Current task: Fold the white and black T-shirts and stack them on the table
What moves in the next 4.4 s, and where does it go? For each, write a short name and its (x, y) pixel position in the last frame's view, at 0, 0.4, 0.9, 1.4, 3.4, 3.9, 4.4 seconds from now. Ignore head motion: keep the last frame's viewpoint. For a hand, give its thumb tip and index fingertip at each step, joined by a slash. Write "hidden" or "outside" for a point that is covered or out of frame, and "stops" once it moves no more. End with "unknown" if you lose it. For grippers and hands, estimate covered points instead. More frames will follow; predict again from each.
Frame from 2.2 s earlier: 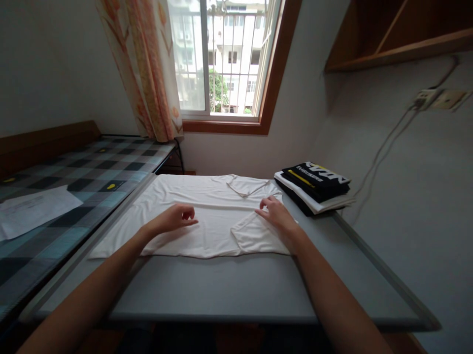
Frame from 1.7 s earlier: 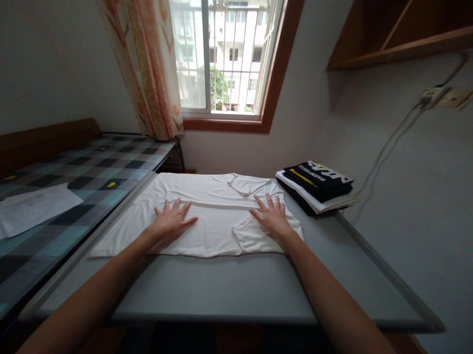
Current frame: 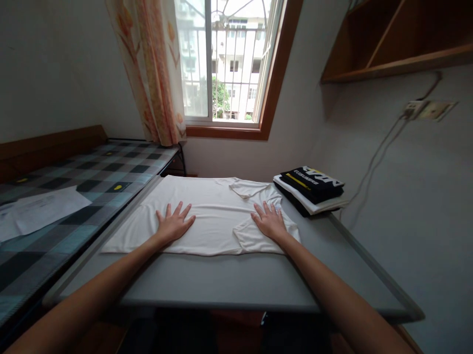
left hand: (195, 217)/(190, 205) (182, 232)/(181, 225) (118, 258)/(122, 251) (116, 248)/(114, 247) unknown
right hand: (252, 214)/(255, 205) (263, 222)/(266, 221) (304, 265)/(292, 259) (301, 260)/(296, 261) (280, 213)/(281, 215) (284, 209)/(285, 211) (285, 212)/(284, 214)

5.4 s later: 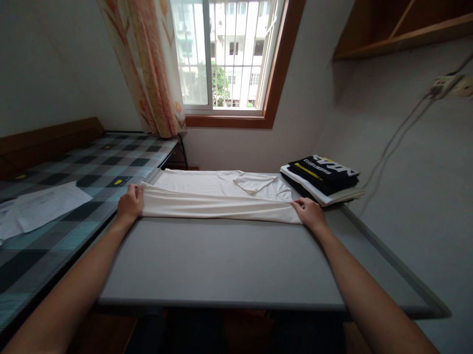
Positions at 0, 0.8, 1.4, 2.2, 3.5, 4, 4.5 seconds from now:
white T-shirt: (220, 197) (220, 196) (219, 197) (220, 197) (221, 207) stops
left hand: (141, 189)/(139, 188) (141, 195)/(143, 191) (163, 202)/(167, 197) (170, 208)/(171, 196) (193, 196)/(194, 188) unknown
right hand: (293, 202)/(293, 204) (299, 202)/(299, 205) (272, 210)/(271, 199) (276, 211)/(277, 200) (279, 189)/(276, 189) (270, 186)/(268, 182) (273, 181)/(272, 181)

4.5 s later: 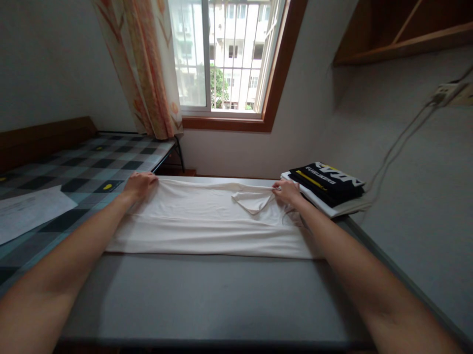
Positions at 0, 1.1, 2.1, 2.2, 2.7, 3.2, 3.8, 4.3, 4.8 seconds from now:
white T-shirt: (217, 215) (214, 230) (214, 228) (213, 228) (212, 228) (213, 228) (218, 228) (217, 229) (221, 211)
left hand: (156, 182)/(158, 182) (125, 232)/(131, 229) (253, 228)/(250, 227) (255, 229)/(254, 228) (252, 228)/(253, 230) (256, 231)/(255, 218) (174, 212)/(174, 202) (179, 224)/(165, 211) (186, 201)/(177, 190)
right hand: (273, 189)/(272, 189) (299, 222)/(296, 221) (281, 207)/(278, 202) (295, 206)/(294, 203) (298, 217)/(301, 205) (252, 218)/(251, 209) (264, 217)/(268, 207) (265, 225)/(262, 212) (261, 212)/(261, 201)

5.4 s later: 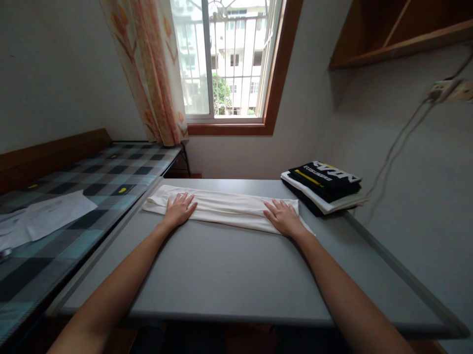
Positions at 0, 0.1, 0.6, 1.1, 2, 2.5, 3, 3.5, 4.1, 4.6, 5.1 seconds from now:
white T-shirt: (225, 208) (226, 209) (226, 209) (227, 210) (226, 209) (234, 211) (243, 211) (242, 211) (243, 210) (243, 211) (241, 214)
left hand: (196, 204)/(194, 196) (197, 205)/(194, 196) (158, 202)/(154, 202) (159, 201)/(153, 201) (155, 200)/(150, 194) (190, 188)/(192, 185) (215, 209)/(215, 201) (214, 204)/(211, 200) (215, 196)/(216, 193) (218, 197)/(218, 197) (210, 211)/(207, 199)
right hand: (264, 212)/(264, 204) (264, 211)/(267, 202) (271, 210)/(270, 202) (270, 210)/(271, 202) (270, 210)/(271, 202) (270, 210)/(271, 203) (270, 210)/(270, 203) (270, 210)/(270, 203) (269, 210)/(270, 203) (269, 210)/(270, 202) (277, 204)/(279, 198)

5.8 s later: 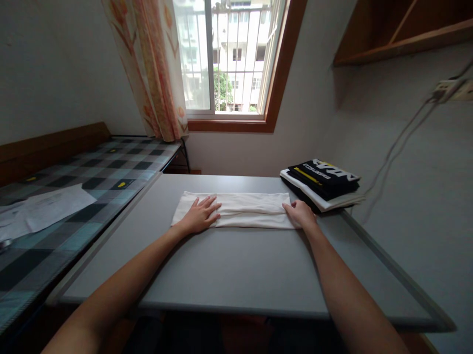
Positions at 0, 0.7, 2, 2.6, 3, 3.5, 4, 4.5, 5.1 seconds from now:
white T-shirt: (236, 210) (238, 212) (221, 209) stops
left hand: (219, 216)/(221, 206) (219, 216)/(222, 205) (220, 216)/(223, 205) (222, 216)/(225, 209) (223, 225)/(232, 221) (220, 227)/(235, 225) (226, 221)/(232, 220) (225, 221)/(230, 222) (222, 220)/(224, 221)
right hand: (284, 204)/(289, 207) (285, 209)/(282, 208) (233, 208)/(233, 196) (248, 191)/(244, 187) (246, 199)/(245, 195) (241, 202)/(239, 203) (239, 203)/(237, 196) (235, 194)/(233, 190) (231, 188)/(230, 188)

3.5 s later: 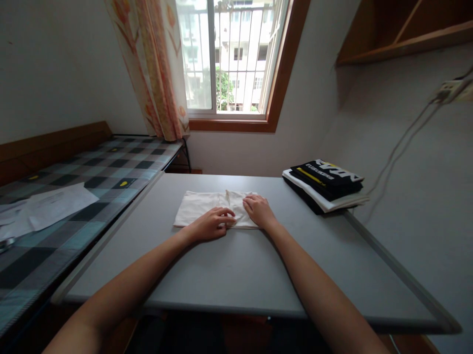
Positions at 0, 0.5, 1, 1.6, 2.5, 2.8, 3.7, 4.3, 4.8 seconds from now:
left hand: (223, 227)/(238, 225) (229, 221)/(236, 220) (228, 221)/(233, 222) (225, 220)/(227, 221) (224, 225)/(224, 228) (220, 208)/(217, 206) (219, 213)/(222, 211) (203, 199)/(202, 196) (200, 198)/(199, 196)
right hand: (244, 202)/(241, 203) (242, 203)/(240, 196) (238, 193)/(235, 190) (233, 187)/(233, 188) (234, 203)/(233, 196) (230, 212)/(230, 201) (228, 216)/(227, 205) (250, 204)/(258, 212) (262, 197)/(265, 191)

